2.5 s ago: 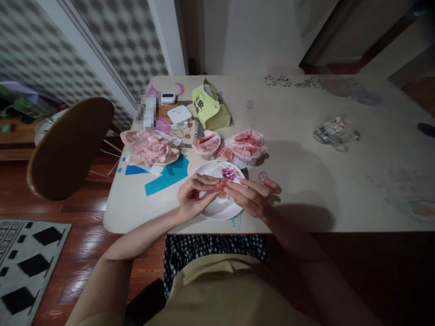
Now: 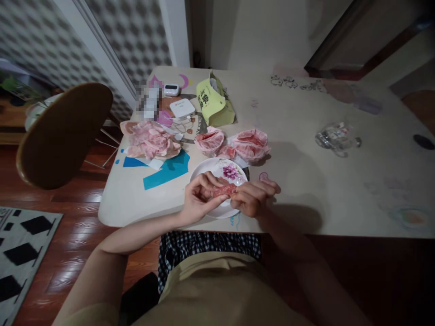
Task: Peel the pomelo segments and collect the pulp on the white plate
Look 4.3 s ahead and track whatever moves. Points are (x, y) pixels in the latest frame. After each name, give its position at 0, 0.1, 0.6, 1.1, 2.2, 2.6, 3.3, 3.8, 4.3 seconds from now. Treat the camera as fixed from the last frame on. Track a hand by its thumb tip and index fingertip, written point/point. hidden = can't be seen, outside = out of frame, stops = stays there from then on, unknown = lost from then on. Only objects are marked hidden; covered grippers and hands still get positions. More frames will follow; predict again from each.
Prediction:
peeled piece of pink pomelo pulp: (224, 190) (224, 188) (221, 180) (220, 177) (218, 178) (216, 181) (211, 183) stops
left hand: (228, 196)/(212, 195) (228, 194)/(213, 192) (221, 185)/(209, 184) (219, 181)/(208, 181) (229, 185)/(217, 170) (223, 184)/(220, 171) (218, 177)/(224, 162) (215, 177)/(224, 166) (212, 173)/(218, 172)

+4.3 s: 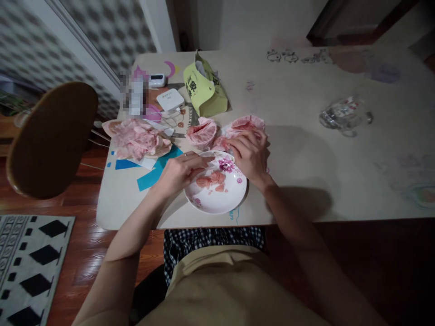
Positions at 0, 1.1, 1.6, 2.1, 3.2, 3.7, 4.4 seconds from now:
large pink pomelo chunk: (247, 129) (247, 129) (247, 129) (247, 129) (247, 129) (245, 135) (247, 142)
left hand: (206, 169)/(212, 166) (196, 157)/(205, 150) (176, 140)/(194, 138) (184, 144)/(206, 140) (200, 158)/(206, 152) (200, 161)/(208, 150) (207, 165)/(216, 145)
right hand: (235, 145)/(223, 143) (236, 144)/(230, 146) (235, 145)/(226, 148) (223, 158)/(215, 153) (237, 136)/(231, 136) (247, 128)/(242, 118) (251, 138)/(240, 129)

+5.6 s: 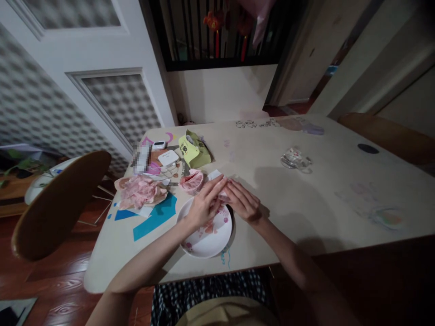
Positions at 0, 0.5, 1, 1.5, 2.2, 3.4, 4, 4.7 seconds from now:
left hand: (220, 197)/(227, 179) (221, 196)/(227, 179) (219, 198)/(228, 182) (219, 196)/(223, 177) (218, 215)/(223, 190) (212, 185)/(215, 171) (219, 190)/(217, 171) (217, 202)/(210, 181)
right hand: (228, 197)/(224, 188) (224, 198)/(225, 182) (221, 199)/(223, 184) (222, 194)/(223, 178) (221, 206)/(218, 193) (221, 202)/(230, 177) (224, 195)/(234, 174) (222, 199)/(225, 184)

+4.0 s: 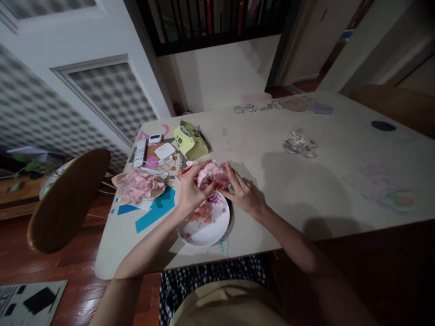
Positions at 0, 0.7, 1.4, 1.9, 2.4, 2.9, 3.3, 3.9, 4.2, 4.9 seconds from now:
large pink pomelo chunk: (213, 177) (207, 185) (212, 190) (210, 188) (210, 192) (211, 211) (205, 206) (203, 192) (206, 193) (202, 185)
left hand: (214, 181)/(212, 163) (212, 194)/(203, 174) (214, 201)/(210, 182) (212, 198)/(212, 182) (213, 209)/(211, 184) unknown
right hand: (221, 186)/(229, 165) (219, 190)/(218, 176) (219, 201)/(211, 191) (217, 195)/(209, 184) (214, 202)/(209, 194) (213, 228)/(207, 224) (211, 231)/(206, 224) (210, 208)/(203, 196) (221, 210)/(208, 197) (227, 202)/(222, 201)

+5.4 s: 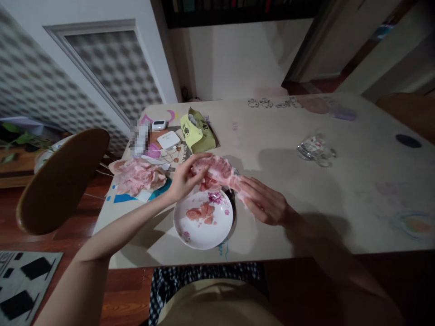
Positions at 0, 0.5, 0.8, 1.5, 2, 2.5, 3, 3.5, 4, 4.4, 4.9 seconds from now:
large pink pomelo chunk: (212, 170) (226, 168) (225, 167) (227, 164) (219, 165) stops
pomelo segment with pale membrane: (246, 194) (240, 193) (241, 193) (228, 193) (230, 186) (223, 186) (216, 186) (207, 191) (204, 204) (202, 207) (202, 212)
left hand: (208, 168)/(210, 157) (225, 161)/(228, 157) (229, 161)/(227, 157) (222, 157)/(224, 152) (232, 225)/(236, 220) (238, 238)/(248, 231) (206, 204)/(204, 206) (202, 193)/(203, 180) (207, 215)/(207, 188) (202, 215)/(207, 197) (198, 216)/(207, 204)
right hand: (240, 199)/(239, 203) (239, 205)/(234, 205) (241, 206)/(238, 207) (225, 195)/(223, 183) (221, 187)/(221, 175) (220, 183)/(222, 173) (215, 186)/(218, 175) (207, 193)/(203, 179) (205, 210)/(200, 199) (215, 210)/(206, 208) (212, 215)/(199, 217)

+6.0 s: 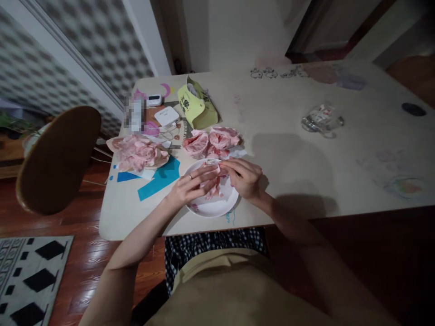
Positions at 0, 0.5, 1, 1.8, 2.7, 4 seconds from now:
pomelo segment with pale membrane: (213, 177) (210, 182) (213, 186) (216, 187) (211, 175) hidden
left hand: (209, 189)/(218, 185) (204, 194)/(208, 192) (209, 195)/(206, 197) (212, 205)/(206, 213) (210, 194)/(205, 201) unknown
right hand: (227, 164)/(219, 165) (219, 187)/(214, 180) (222, 192)/(216, 191) (231, 198)/(219, 197) (223, 186)/(213, 187) (237, 159)/(227, 158)

